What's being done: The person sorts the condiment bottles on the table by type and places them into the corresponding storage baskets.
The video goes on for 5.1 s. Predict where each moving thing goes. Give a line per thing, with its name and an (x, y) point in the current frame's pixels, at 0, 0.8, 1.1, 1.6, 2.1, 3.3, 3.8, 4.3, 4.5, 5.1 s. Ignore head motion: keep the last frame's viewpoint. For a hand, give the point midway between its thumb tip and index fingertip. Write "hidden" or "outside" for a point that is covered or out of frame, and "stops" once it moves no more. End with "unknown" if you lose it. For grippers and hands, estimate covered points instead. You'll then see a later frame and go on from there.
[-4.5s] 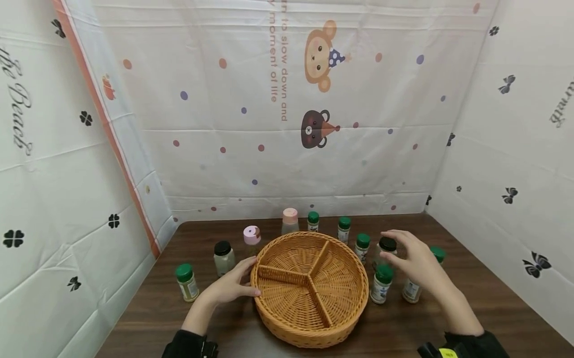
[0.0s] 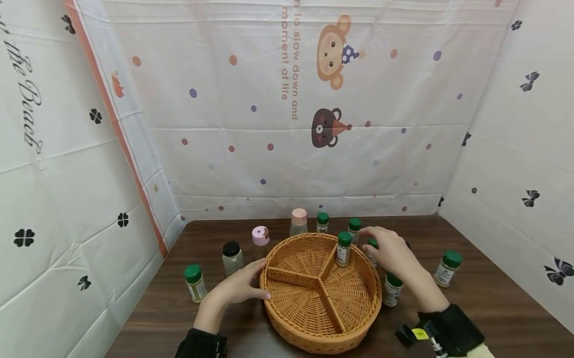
green-capped bottle with blue-marked label: (392, 289) (392, 289) (393, 288) (394, 276) (393, 263) (355, 248) (350, 255) (351, 259) stops
right hand: (364, 243) (395, 282) (395, 283) (395, 268) (394, 253) (357, 239) (349, 244) (351, 248) (351, 248) (367, 245)

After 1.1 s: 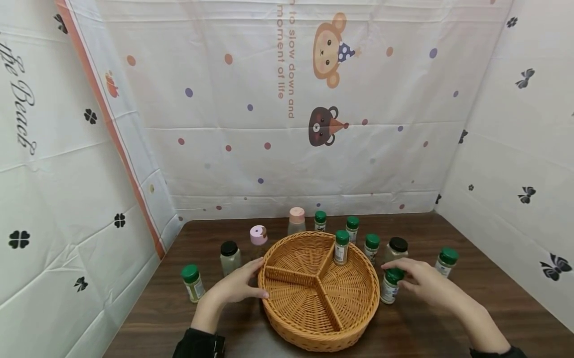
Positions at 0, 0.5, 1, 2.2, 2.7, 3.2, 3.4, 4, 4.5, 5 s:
green-capped bottle with blue-marked label: (390, 285) (391, 274) (390, 261) (352, 246) (347, 253) (348, 257) stops
right hand: (392, 280) (393, 266) (391, 251) (354, 237) (347, 243) (348, 246) (349, 246) (364, 243) (396, 238) (436, 242)

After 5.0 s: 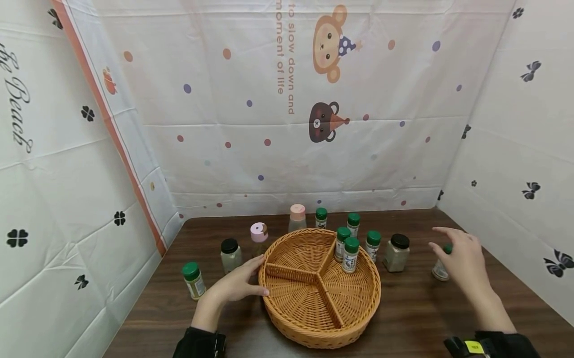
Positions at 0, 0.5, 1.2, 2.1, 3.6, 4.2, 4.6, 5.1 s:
green-capped bottle of tan spice: (441, 266) (444, 261) (444, 266) (438, 269) (427, 283) (406, 269) (391, 266) (376, 260)
right hand: (438, 239) (457, 249) (455, 254) (446, 259) (432, 273) (409, 258) (392, 254) (379, 249)

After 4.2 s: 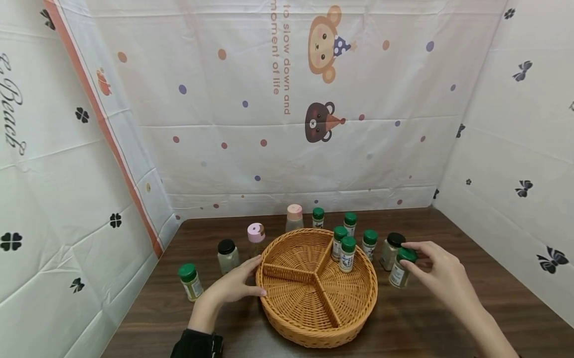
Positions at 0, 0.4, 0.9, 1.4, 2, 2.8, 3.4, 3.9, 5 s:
green-capped bottle of tan spice: (402, 267) (386, 265) (371, 258) (358, 259) stops
right hand: (405, 256) (388, 253) (375, 248) (362, 250) (361, 254) (380, 242) (374, 233) (375, 234) (382, 231)

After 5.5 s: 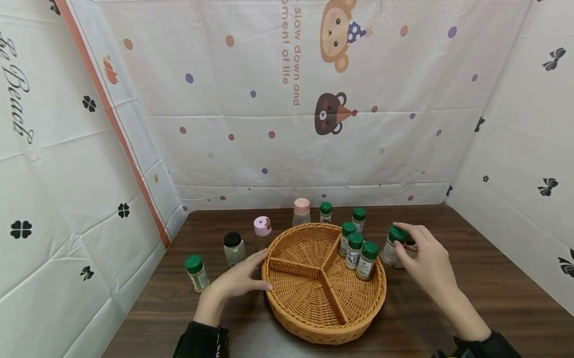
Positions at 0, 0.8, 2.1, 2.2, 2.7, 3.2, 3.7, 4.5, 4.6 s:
green-capped bottle of brown spice: (393, 246) (389, 254) (371, 273) stops
right hand: (399, 235) (395, 244) (374, 265) (374, 266) (376, 268) (381, 262) (383, 240) (371, 224) (370, 222)

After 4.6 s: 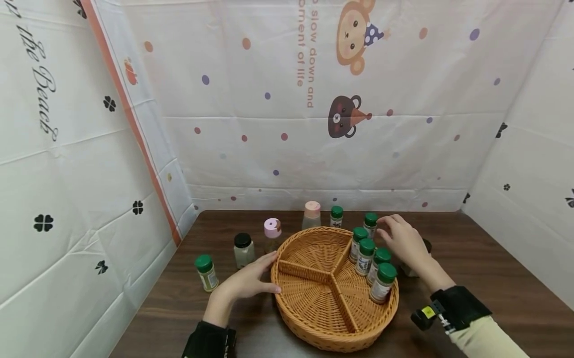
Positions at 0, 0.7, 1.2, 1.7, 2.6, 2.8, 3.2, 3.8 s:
green-capped bottle with white label: (370, 224) (371, 227) (377, 232) (382, 240) (389, 246) (396, 245) (403, 242) (402, 240)
right hand: (382, 228) (374, 225) (376, 234) (380, 240) (390, 243) (399, 240) (408, 235) (412, 233)

